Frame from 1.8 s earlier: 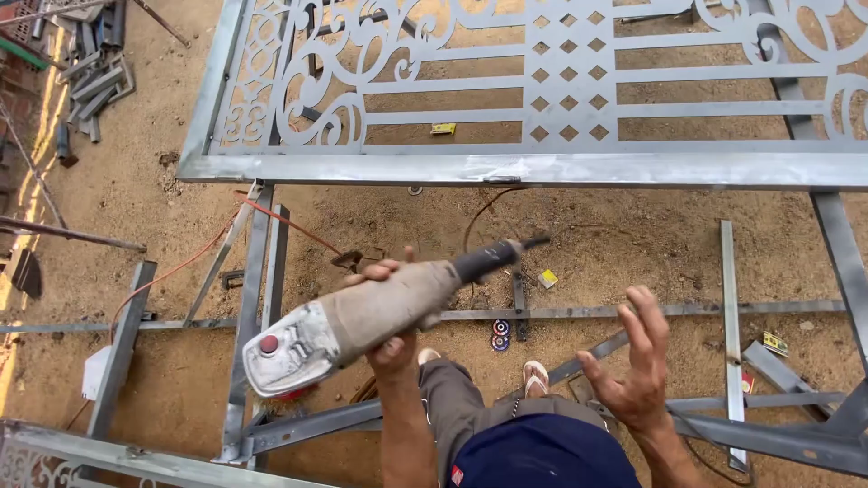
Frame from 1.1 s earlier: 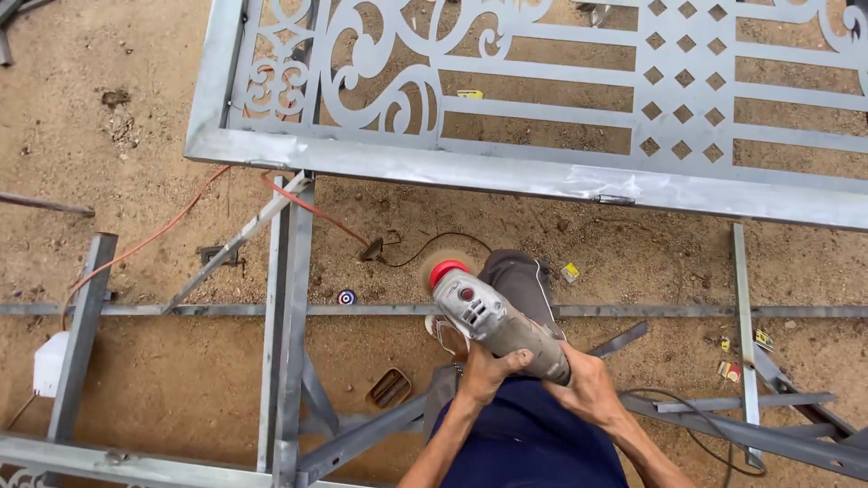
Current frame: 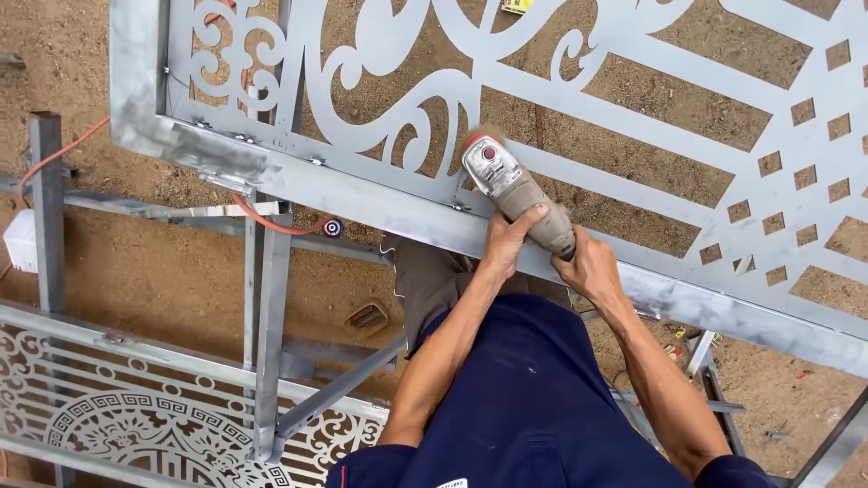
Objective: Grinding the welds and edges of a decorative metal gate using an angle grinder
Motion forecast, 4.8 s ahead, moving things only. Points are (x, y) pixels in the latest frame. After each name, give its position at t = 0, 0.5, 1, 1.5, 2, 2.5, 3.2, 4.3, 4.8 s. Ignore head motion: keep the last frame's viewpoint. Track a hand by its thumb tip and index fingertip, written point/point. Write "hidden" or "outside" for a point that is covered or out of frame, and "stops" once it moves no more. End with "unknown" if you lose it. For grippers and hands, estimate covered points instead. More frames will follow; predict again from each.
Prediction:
grey angle grinder with red wire brush: (515, 194) (536, 189) (493, 194) (454, 162) (527, 148) (548, 167) (393, 93) (280, 42) outside
left hand: (550, 207)/(527, 196) (566, 201)/(542, 193) (513, 206)/(494, 191) (488, 173)/(472, 169) (534, 157)/(514, 152) (571, 184)/(539, 171) (428, 84)/(408, 99) (271, 18)/(289, 49) outside
right hand: (555, 261)/(571, 237) (544, 264)/(562, 253) (492, 267)/(512, 262) (470, 245)/(491, 235) (501, 230)/(520, 227) (508, 245)/(526, 241) (424, 179)/(442, 160) (360, 119)/(377, 97) outside

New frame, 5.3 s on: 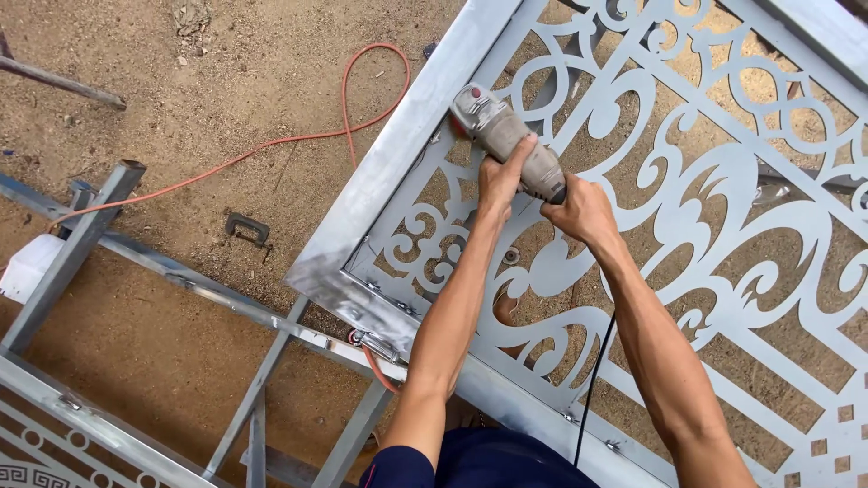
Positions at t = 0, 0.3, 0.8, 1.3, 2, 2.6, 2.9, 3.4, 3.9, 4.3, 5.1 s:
grey angle grinder with red wire brush: (505, 138) (505, 155) (500, 162) (550, 110) (611, 103) (596, 107) (605, 104) (609, 96) (585, 193) (513, 286) (615, 423)
left hand: (534, 136)/(510, 154) (537, 155)/(508, 167) (537, 162)/(508, 174) (574, 120)/(540, 132) (646, 113)/(599, 125) (639, 120)/(596, 127) (641, 116)/(601, 127) (640, 101)/(602, 117) (617, 205)/(580, 210) (551, 302)/(514, 293) (637, 471)/(607, 416)
right hand: (539, 216)/(554, 194) (545, 221)/(557, 204) (539, 226)/(551, 208) (556, 190)/(568, 176) (595, 183)/(602, 178) (586, 190)/(596, 184) (587, 188)/(600, 182) (600, 178)/(617, 170) (586, 269)/(594, 263) (532, 356)/(545, 338) outside

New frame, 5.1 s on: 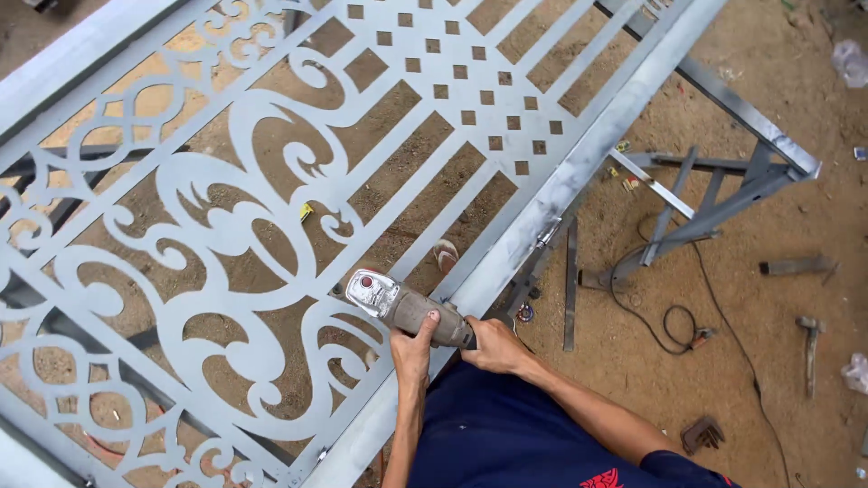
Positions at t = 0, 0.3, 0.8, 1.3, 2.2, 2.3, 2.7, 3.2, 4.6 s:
grey angle grinder with red wire brush: (407, 309) (497, 254) (535, 208) (512, 230) (489, 261) (494, 257) (492, 251) (495, 243) (547, 175)
left hand: (439, 306)/(410, 305) (529, 244)/(492, 251) (571, 188)/(535, 204) (549, 206)/(523, 221) (522, 231)/(498, 248) (525, 228)/(499, 251) (524, 250)/(491, 256) (519, 239)/(488, 242) (588, 157)/(545, 173)
right hand: (464, 355)/(467, 336) (538, 305)/(538, 291) (573, 260)/(572, 245) (566, 264)/(559, 246) (546, 294)/(540, 274) (543, 299)/(541, 278) (525, 302)/(534, 293) (523, 303)/(528, 290) (575, 230)/(578, 222)

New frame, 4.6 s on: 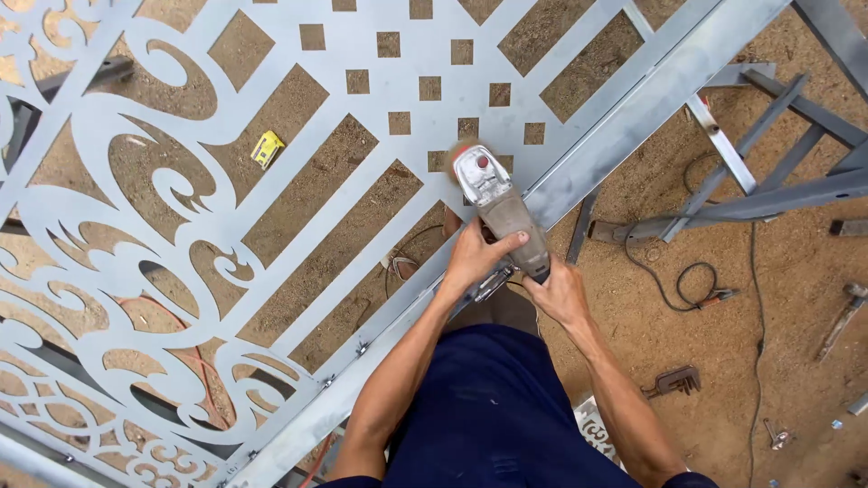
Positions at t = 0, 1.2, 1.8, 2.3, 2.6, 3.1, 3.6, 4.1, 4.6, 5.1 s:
grey angle grinder with red wire brush: (500, 211) (473, 189) (477, 173) (507, 147) (499, 191) (529, 193) (534, 192) (550, 178) (553, 172) (565, 166)
left hand: (535, 233)/(494, 216) (509, 196)/(471, 195) (517, 184)/(482, 183) (536, 162)/(505, 163) (533, 201)/(492, 199) (561, 203)/(519, 199) (572, 207)/(533, 199) (579, 193)/(542, 188) (579, 188)/(544, 184) (583, 184)/(554, 178)
right hand: (529, 278)/(539, 263) (517, 253)/(527, 232) (518, 240)/(529, 224) (537, 220)/(547, 208) (520, 268)/(534, 252) (541, 264)/(558, 255) (550, 264)/(565, 254) (560, 255)/(577, 239) (566, 252)/(579, 241) (571, 246)/(585, 233)

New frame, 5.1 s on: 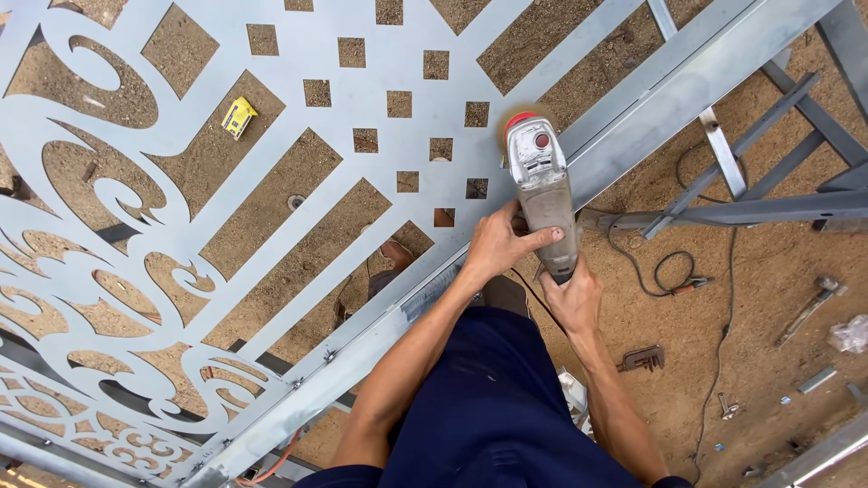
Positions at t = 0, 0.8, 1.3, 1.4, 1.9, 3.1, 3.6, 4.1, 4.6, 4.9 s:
grey angle grinder with red wire brush: (544, 198) (519, 207) (426, 233) (403, 252) (313, 369) (290, 394) (290, 403) (338, 345) (334, 351) (281, 342)
left hand: (556, 235)/(530, 214) (539, 247)/(516, 226) (458, 264)/(437, 251) (434, 265)/(419, 247) (333, 390)/(329, 363) (300, 428)/(290, 391) (280, 462)/(277, 419) (330, 382)/(328, 346) (324, 375)/(333, 346) (269, 377)/(283, 343)
right hand: (544, 274)/(559, 262) (538, 282)/(553, 267) (474, 296)/(484, 276) (457, 312)/(468, 289) (384, 399)/(389, 363) (357, 422)/(354, 385) (358, 423)/(360, 384) (403, 368)/(402, 334) (399, 367)/(390, 332) (350, 357)/(349, 331)

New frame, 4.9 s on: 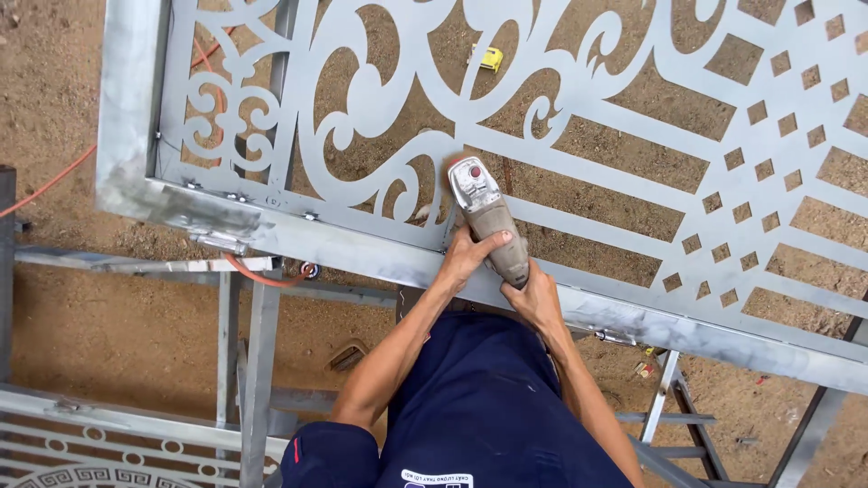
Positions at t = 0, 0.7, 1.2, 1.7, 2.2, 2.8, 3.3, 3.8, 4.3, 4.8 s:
grey angle grinder with red wire brush: (488, 220) (563, 201) (576, 181) (659, 197) (627, 180) (697, 233) (526, 218) (669, 264) (570, 225) (449, 251)
left hand: (516, 235)/(492, 223) (586, 221)/(566, 203) (607, 200)/(573, 189) (690, 215)/(657, 195) (679, 207)/(635, 190) (736, 262)/(689, 232) (555, 240)/(527, 224) (701, 290)/(667, 263) (590, 256)/(559, 236) (473, 266)/(445, 243)
right hand: (504, 286)/(518, 269) (540, 267)/(553, 261) (558, 246)/(568, 238) (605, 257)/(614, 252) (592, 249)/(602, 243) (636, 280)/(647, 281) (513, 284)/(527, 276) (607, 308)/(618, 307) (545, 283)/(555, 280) (456, 317)/(476, 296)

